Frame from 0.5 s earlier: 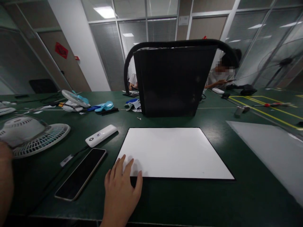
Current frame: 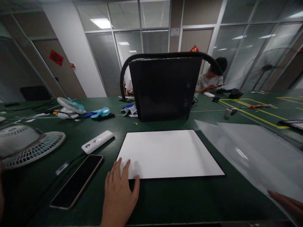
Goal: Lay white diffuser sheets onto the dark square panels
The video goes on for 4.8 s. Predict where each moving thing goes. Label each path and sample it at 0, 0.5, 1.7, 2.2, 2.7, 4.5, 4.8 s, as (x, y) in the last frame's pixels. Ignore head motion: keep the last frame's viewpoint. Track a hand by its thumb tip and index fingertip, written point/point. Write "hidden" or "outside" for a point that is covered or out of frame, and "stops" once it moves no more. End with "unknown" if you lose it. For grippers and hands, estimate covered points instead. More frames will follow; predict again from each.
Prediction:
translucent diffuser sheet: (203, 151) (164, 165) (166, 154) (166, 154) hidden hidden hidden
translucent diffuser sheet: hidden (263, 149) (263, 149) (208, 151) (166, 152) hidden hidden
translucent diffuser sheet: hidden hidden hidden hidden (266, 152) hidden (168, 153)
left hand: (134, 175)/(129, 162) (133, 174)/(117, 157) (135, 176)/(130, 164) (136, 176)/(130, 165) (135, 172)/(116, 157) (134, 174)/(123, 160) (135, 171)/(114, 157)

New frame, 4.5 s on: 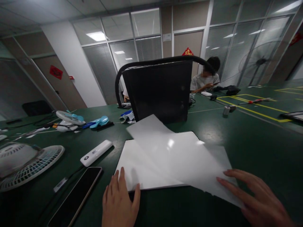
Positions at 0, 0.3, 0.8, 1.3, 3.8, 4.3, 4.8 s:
dark rectangular panel: (164, 160) (164, 160) (164, 160) (164, 160) (212, 179) (249, 180) (242, 179)
opaque white sheet: hidden hidden hidden hidden (218, 168) (256, 166) (274, 162)
translucent diffuser sheet: hidden (165, 160) (164, 159) (165, 159) (213, 164) (247, 156) (268, 152)
left hand: (134, 184)/(122, 170) (134, 182)/(111, 169) (134, 185)/(127, 177) (134, 184)/(129, 176) (149, 159)/(144, 147) (208, 134)/(207, 135) (213, 137)/(207, 138)

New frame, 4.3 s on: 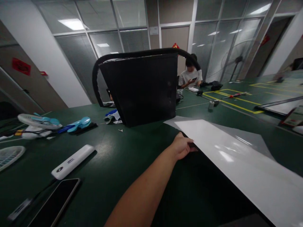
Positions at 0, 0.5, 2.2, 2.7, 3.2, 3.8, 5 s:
dark rectangular panel: (232, 173) (225, 172) (162, 178) (148, 171) stops
opaque white sheet: (239, 163) (254, 156) (231, 145) stops
translucent diffuser sheet: (230, 150) (247, 143) hidden (162, 167) (143, 170) (137, 177) (133, 179)
left hand: (194, 131)/(194, 131) (199, 133)/(194, 134) outside/(121, 204) (104, 216)/(90, 188) (106, 220)/(107, 200) (107, 221)/(108, 200) (102, 218)/(103, 199)

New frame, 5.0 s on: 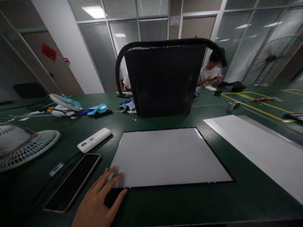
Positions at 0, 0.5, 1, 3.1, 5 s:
opaque white sheet: (260, 147) (260, 147) (260, 147) (260, 147) (171, 160)
translucent diffuser sheet: hidden hidden (262, 140) (162, 157) hidden
translucent diffuser sheet: (265, 144) (207, 153) (164, 160) hidden hidden
left hand: (122, 189)/(122, 175) (121, 189)/(118, 172) (119, 186)/(111, 165) (120, 186)/(108, 164) (117, 188)/(102, 164)

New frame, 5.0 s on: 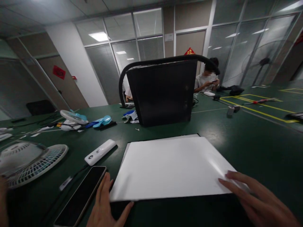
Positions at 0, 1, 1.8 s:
left hand: (124, 199)/(110, 176) (129, 200)/(126, 182) (128, 201)/(126, 182)
right hand: (235, 197)/(219, 181) (223, 195)/(213, 180) (231, 186)/(230, 170)

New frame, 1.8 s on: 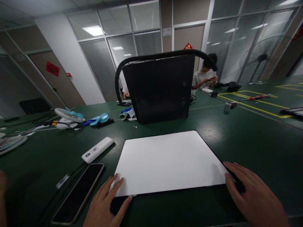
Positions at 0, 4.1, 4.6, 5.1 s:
dark rectangular panel: (167, 162) hidden (173, 169) (121, 169)
opaque white sheet: (167, 162) hidden hidden (182, 168)

